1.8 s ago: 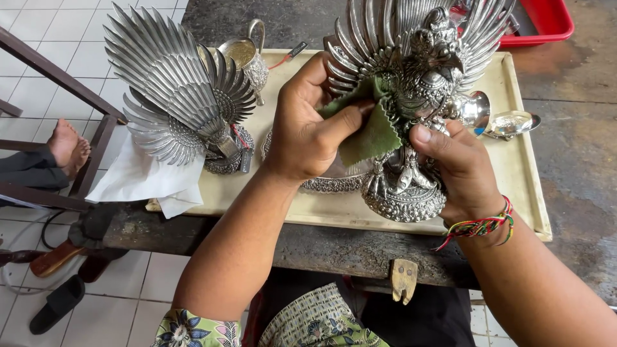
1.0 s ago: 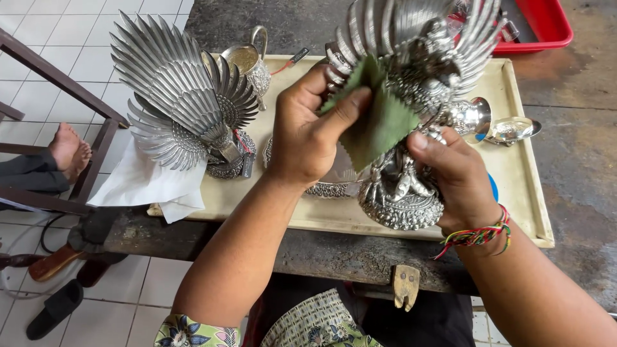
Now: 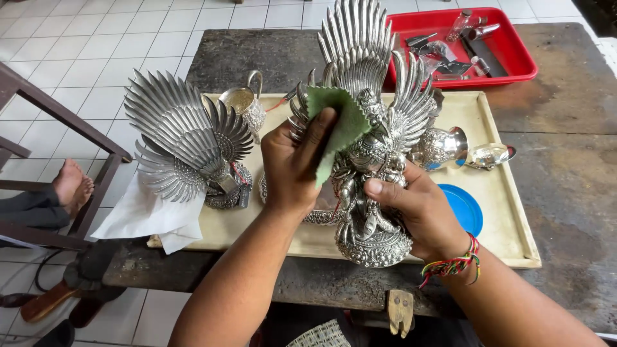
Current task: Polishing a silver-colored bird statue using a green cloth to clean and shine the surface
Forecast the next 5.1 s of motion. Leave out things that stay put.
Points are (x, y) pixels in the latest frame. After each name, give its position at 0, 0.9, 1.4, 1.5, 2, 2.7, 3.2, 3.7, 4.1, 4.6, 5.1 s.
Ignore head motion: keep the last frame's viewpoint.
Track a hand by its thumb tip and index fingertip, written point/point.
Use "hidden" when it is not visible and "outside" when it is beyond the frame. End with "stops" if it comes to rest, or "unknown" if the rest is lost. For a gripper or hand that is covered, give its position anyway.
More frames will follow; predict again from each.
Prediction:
silver bird statue: (374, 154) (398, 136) (396, 136) (397, 131) (405, 133) (397, 134) (385, 140) (384, 138) (384, 143) (392, 132) (383, 141)
green polishing cloth: (336, 123) (358, 136) (360, 140) (358, 136) (364, 134) (358, 127) (337, 128) (348, 112) (351, 130) (352, 140) (350, 124)
left hand: (331, 116)/(339, 124) (354, 117)/(354, 130) (349, 128)/(353, 113) (347, 124)/(350, 112) (357, 117)/(359, 120) (345, 113)/(348, 114) (348, 112)/(355, 119) (345, 114)/(348, 128) (336, 119)/(339, 128) (340, 127)/(336, 128) (337, 115)/(340, 124)
right hand: (365, 185)/(363, 177) (387, 160)/(400, 155) (387, 162)/(386, 151) (385, 162)/(390, 151) (392, 159)/(401, 156) (371, 164)/(390, 162) (380, 173)/(380, 159) (382, 174)/(381, 160) (377, 176)/(376, 162) (383, 171)/(383, 155) (375, 179)/(378, 164)

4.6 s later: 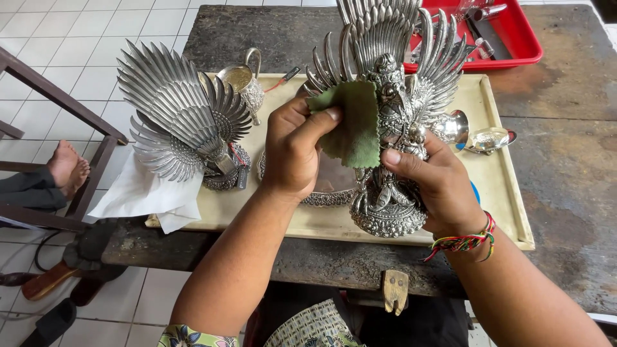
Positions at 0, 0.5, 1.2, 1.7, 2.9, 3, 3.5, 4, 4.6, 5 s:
silver bird statue: (393, 114) (384, 123) (394, 118) (380, 124) (387, 122) (393, 114) (391, 108) (378, 121) (373, 119) (380, 119)
green polishing cloth: (352, 120) (351, 104) (360, 106) (341, 101) (335, 148) (340, 138) (336, 116) (320, 102) (296, 94) (318, 109)
left hand: (340, 107)/(336, 108) (337, 94)/(340, 103) (345, 94)/(343, 111) (339, 91)/(336, 109) (348, 134)/(347, 108) (348, 123)/(347, 111) (350, 113)/(346, 115) (335, 106)/(336, 103) (320, 101)/(327, 95) (318, 104)/(318, 110)
right hand: (383, 153)/(383, 138) (374, 161)/(377, 147) (378, 156)/(379, 141) (371, 159)/(375, 141) (382, 154)/(386, 134) (384, 153)/(387, 134) (387, 151)/(389, 134) (371, 160)/(373, 141) (366, 160)/(374, 148) (377, 157)/(379, 142)

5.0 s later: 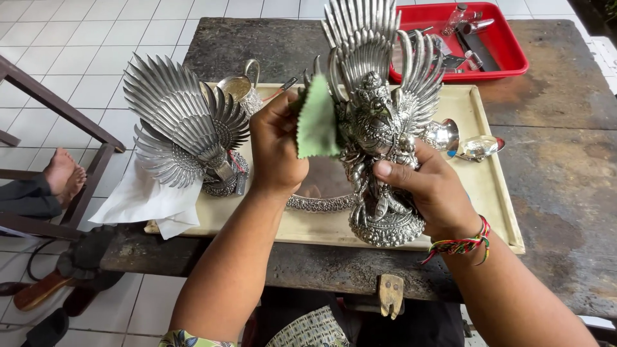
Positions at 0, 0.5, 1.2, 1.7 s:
silver bird statue: (376, 127) (377, 132) (370, 130) (404, 107)
green polishing cloth: (316, 118) (337, 117) (316, 95) (365, 62)
left hand: (316, 113)/(316, 119) (322, 114)/(313, 129) (308, 106)/(310, 106) (374, 162)/(355, 65)
right hand: (373, 164)/(375, 150) (375, 171)/(380, 156) (365, 165)/(375, 154) (397, 148)/(394, 125)

